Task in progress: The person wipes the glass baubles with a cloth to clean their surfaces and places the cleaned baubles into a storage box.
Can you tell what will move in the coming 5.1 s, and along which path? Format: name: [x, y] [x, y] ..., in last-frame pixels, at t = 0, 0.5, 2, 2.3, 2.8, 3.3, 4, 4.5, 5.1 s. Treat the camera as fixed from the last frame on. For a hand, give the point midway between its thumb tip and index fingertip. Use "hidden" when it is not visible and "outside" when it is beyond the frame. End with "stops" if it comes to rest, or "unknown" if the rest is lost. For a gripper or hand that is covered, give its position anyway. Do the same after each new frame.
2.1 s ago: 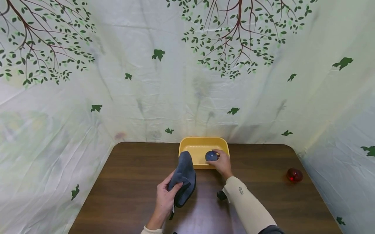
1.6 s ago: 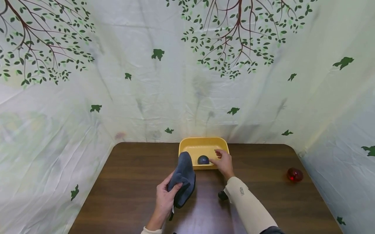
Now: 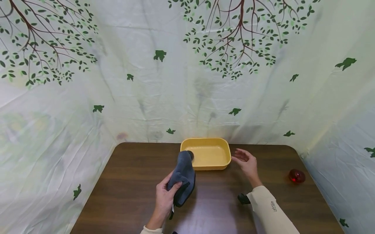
red glass bauble: [297, 176] [297, 176] [300, 177] [300, 178] [298, 178] [286, 177] [258, 172] [239, 168] [215, 169]
right hand: [229, 153] [263, 156] [295, 175] [295, 175] [293, 175] [282, 174] [253, 170] [234, 166] [212, 167]

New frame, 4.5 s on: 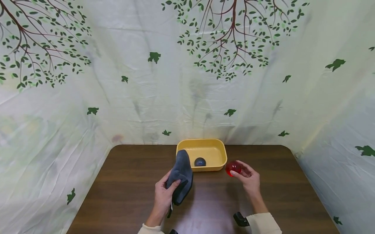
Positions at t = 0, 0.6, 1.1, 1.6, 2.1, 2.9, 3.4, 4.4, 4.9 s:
red glass bauble: [234, 168] [210, 169] [197, 171] [190, 172] [190, 172] [190, 172] [191, 172] [193, 173] [189, 171]
left hand: [173, 173] [174, 173] [176, 171] [176, 170] [177, 170] [179, 173] [179, 172] [181, 172] [177, 169]
right hand: [229, 166] [207, 168] [191, 169] [185, 172] [183, 174] [184, 172] stops

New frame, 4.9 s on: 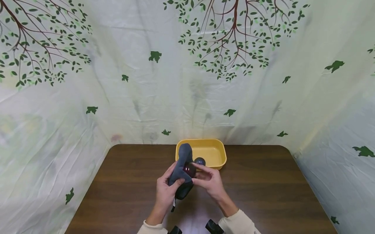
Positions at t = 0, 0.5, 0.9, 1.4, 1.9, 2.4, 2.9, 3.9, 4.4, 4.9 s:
left hand: [178, 168] [179, 171] [181, 172] [179, 170] [180, 170] [183, 174] [178, 169] [181, 171] [177, 170] [181, 172]

